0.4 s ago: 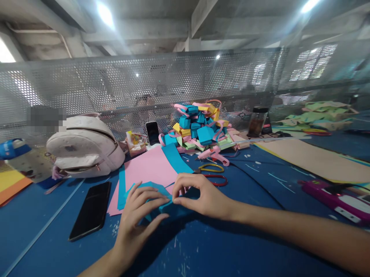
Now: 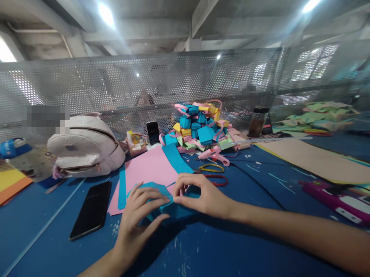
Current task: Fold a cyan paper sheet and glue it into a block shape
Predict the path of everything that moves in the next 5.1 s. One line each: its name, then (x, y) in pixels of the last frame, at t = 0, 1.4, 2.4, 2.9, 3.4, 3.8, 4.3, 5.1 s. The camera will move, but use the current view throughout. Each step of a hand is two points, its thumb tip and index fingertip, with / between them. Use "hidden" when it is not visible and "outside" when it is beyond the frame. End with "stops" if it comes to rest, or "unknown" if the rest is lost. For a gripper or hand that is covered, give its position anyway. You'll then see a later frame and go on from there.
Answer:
right hand: (174, 199)/(176, 200) (177, 192)/(179, 194) (177, 196)/(179, 195) (175, 205)/(173, 202) (174, 205)/(174, 205) (175, 205)/(175, 205) (172, 204)/(176, 204) (172, 204)/(175, 203)

